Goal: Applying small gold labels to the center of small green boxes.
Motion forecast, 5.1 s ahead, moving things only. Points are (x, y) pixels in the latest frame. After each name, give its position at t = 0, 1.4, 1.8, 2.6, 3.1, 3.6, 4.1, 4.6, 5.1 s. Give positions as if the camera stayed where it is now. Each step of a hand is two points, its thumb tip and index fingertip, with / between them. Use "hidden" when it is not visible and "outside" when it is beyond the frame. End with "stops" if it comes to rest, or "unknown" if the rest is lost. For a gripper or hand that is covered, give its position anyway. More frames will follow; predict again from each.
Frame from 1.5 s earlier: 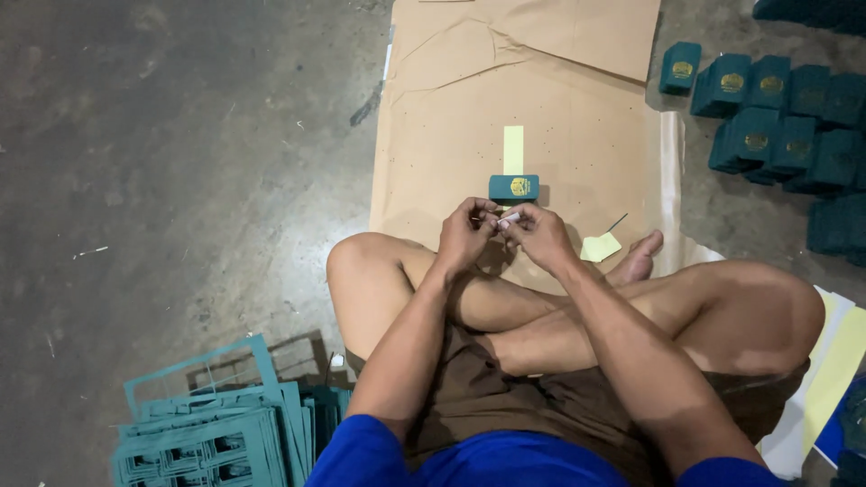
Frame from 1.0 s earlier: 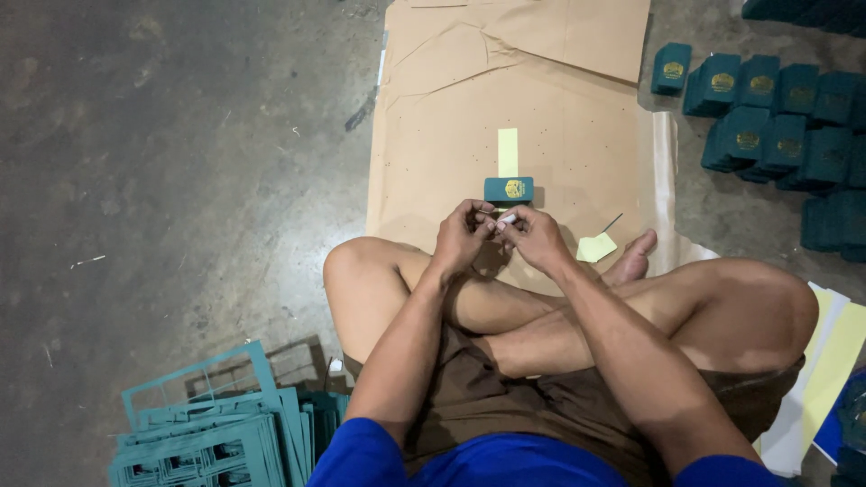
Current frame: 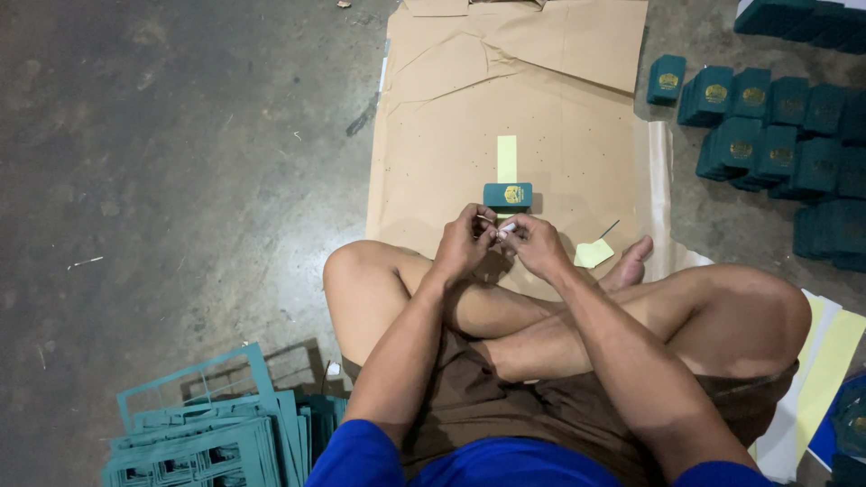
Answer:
yellow and white paper strip: (507, 180) (502, 177) (502, 177) (499, 178) (496, 177) (496, 178) (495, 212) stops
small yellow backing paper scrap: hidden hidden hidden hidden hidden hidden (514, 234) (508, 242) (569, 221)
left hand: (493, 230)/(490, 216) (497, 224)/(488, 207) (498, 225)/(489, 207) (501, 228)/(490, 209) (486, 216)/(477, 204) (493, 225)/(491, 211) (497, 226)/(504, 252) stops
right hand: (501, 234)/(500, 233) (508, 233)/(507, 228) (506, 231)/(506, 228) (507, 232)/(509, 229) (532, 257)/(533, 254) (507, 241)/(506, 227) (515, 238)/(518, 229) (502, 245)/(504, 240) (561, 219)/(573, 205)

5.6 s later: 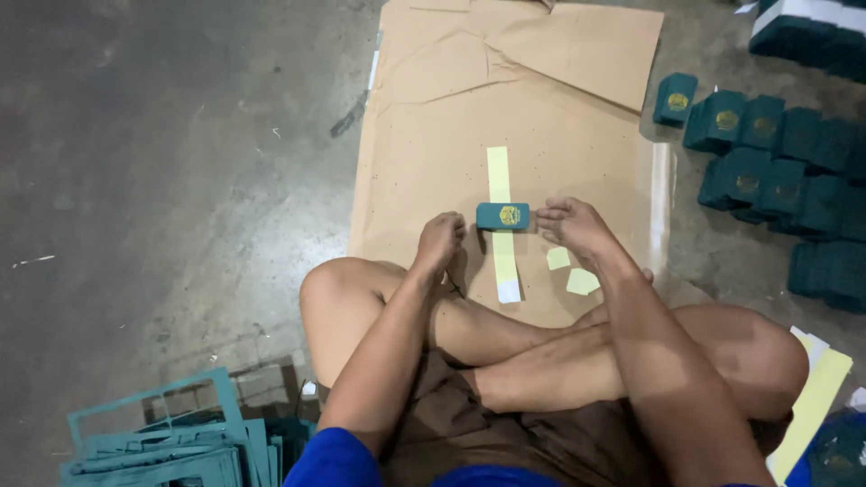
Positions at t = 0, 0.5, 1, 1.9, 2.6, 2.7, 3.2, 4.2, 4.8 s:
left hand: (455, 217)/(454, 224) (457, 217)/(474, 221) (476, 232)/(468, 196) (486, 229)/(487, 203) (491, 209)/(481, 200) (489, 208)/(479, 198) (487, 210)/(474, 201) (482, 234)/(495, 219) (485, 237)/(497, 225)
right hand: (550, 221)/(546, 202) (541, 227)/(531, 208) (537, 230)/(536, 192) (523, 227)/(516, 208) (521, 179)/(511, 166) (512, 160)/(503, 136) (492, 170)/(495, 160) (517, 220)/(508, 217) (512, 229)/(509, 220)

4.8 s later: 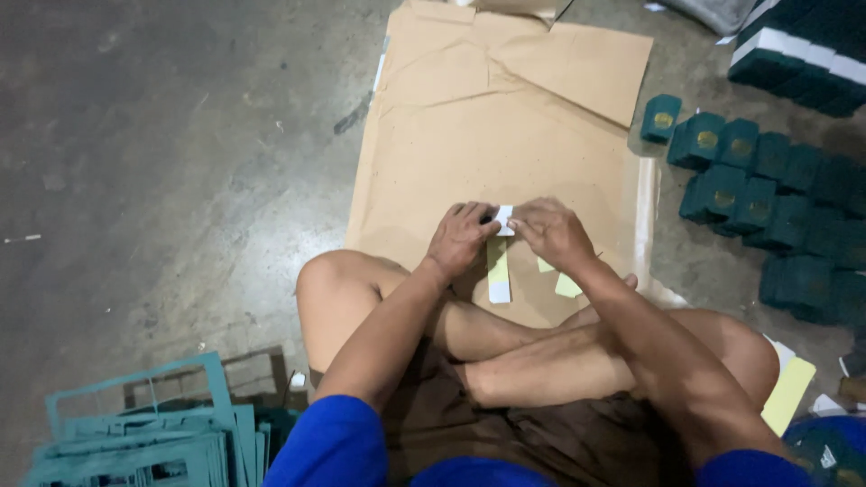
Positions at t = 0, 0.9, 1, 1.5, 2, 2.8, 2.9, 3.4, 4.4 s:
yellow and white paper strip: (498, 245) (500, 248) (500, 251) (502, 243) (506, 220) (507, 213) (508, 212) (507, 205) (501, 212)
left hand: (485, 236)/(497, 226) (495, 234)/(496, 222) (496, 235)/(495, 227) (493, 234)/(495, 226) (494, 236)/(491, 229) (496, 230)/(494, 222) (495, 231)/(492, 224) (503, 222)/(490, 208) (496, 200)/(482, 207)
right hand: (512, 229)/(509, 220) (513, 235)/(507, 225) (522, 240)/(509, 227) (514, 283)/(508, 271) (515, 237)/(510, 227) (509, 229)/(506, 215) (510, 227)/(507, 216) (505, 222)/(510, 219) (510, 208)/(522, 210)

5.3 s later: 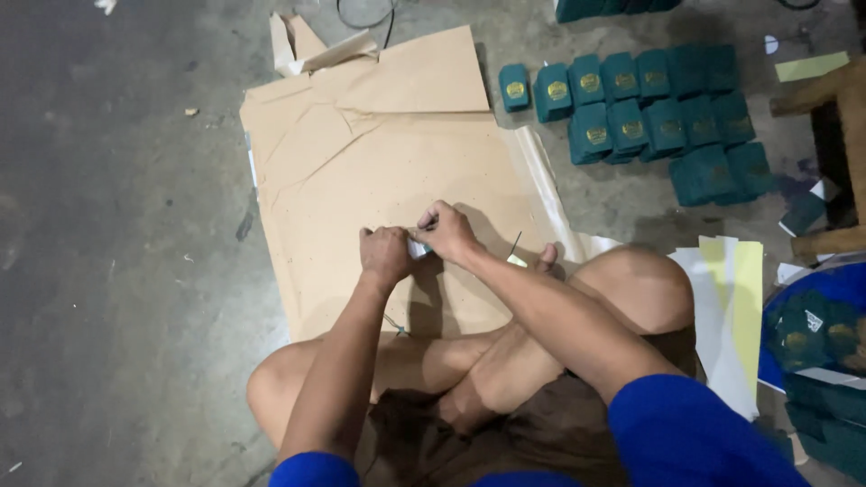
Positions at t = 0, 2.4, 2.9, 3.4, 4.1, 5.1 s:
yellow and white paper strip: hidden hidden hidden hidden (775, 331) (464, 235)
left hand: (415, 252)/(405, 245) (508, 193)/(481, 173) (456, 202)/(462, 194) (431, 285)/(428, 267) (421, 286)/(417, 271) (463, 254)/(473, 261)

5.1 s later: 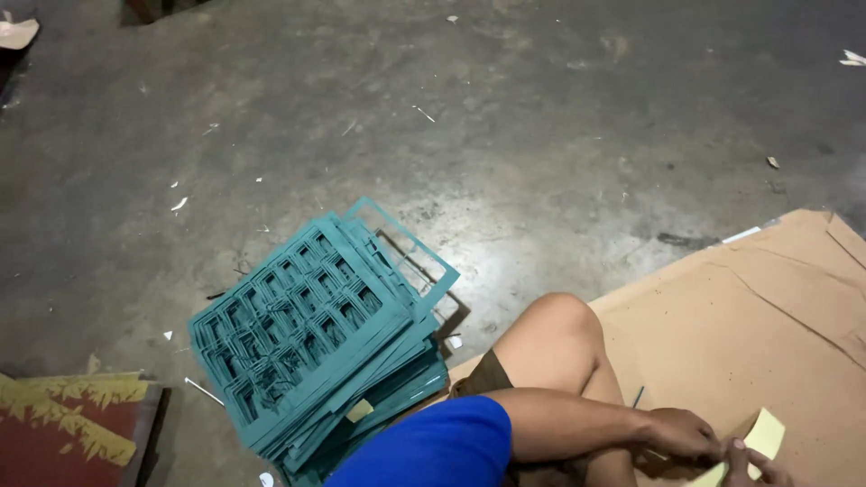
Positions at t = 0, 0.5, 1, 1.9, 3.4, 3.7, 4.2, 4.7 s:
yellow and white paper strip: (741, 453) (717, 429) (726, 425) (727, 472) stops
left hand: (727, 457)/(709, 466) (681, 451)/(693, 431) (684, 455)/(688, 451) (683, 439)/(679, 427) outside outside outside outside

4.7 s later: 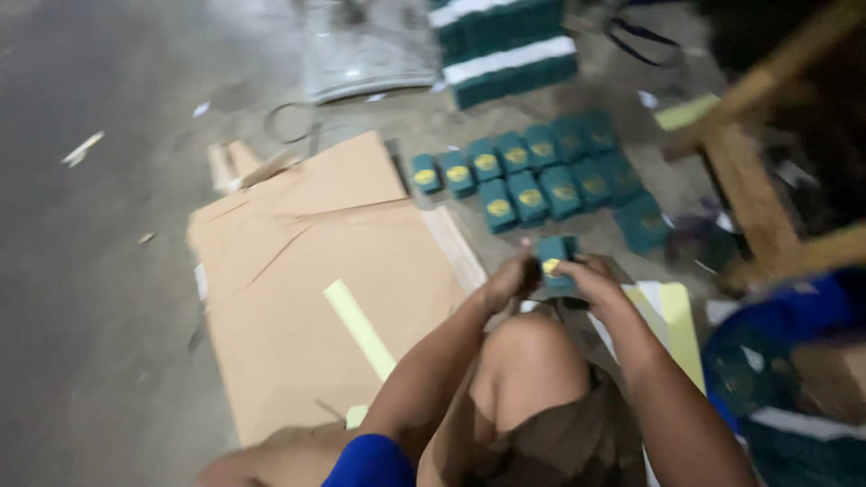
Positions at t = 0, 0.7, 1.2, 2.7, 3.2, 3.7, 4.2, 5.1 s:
yellow and white paper strip: (368, 341) (327, 378) (290, 372) stops
stack of green tags with gold emblem: (555, 264) (508, 229) (283, 332) (265, 356) (259, 366) (255, 368) (258, 365) (264, 367)
left hand: (524, 240)/(538, 278) (376, 391)/(351, 335) (337, 367)/(306, 339) (326, 360)/(290, 317) (328, 355)/(298, 326) (325, 356)/(299, 327) (315, 361)/(287, 330) (323, 366)/(300, 328)
right hand: (554, 270)/(554, 266) (539, 218)/(537, 215) (329, 321)/(322, 285) (324, 349)/(289, 302) (324, 361)/(272, 320) (317, 363)/(270, 324) (335, 349)/(290, 314) (327, 359)/(290, 305)

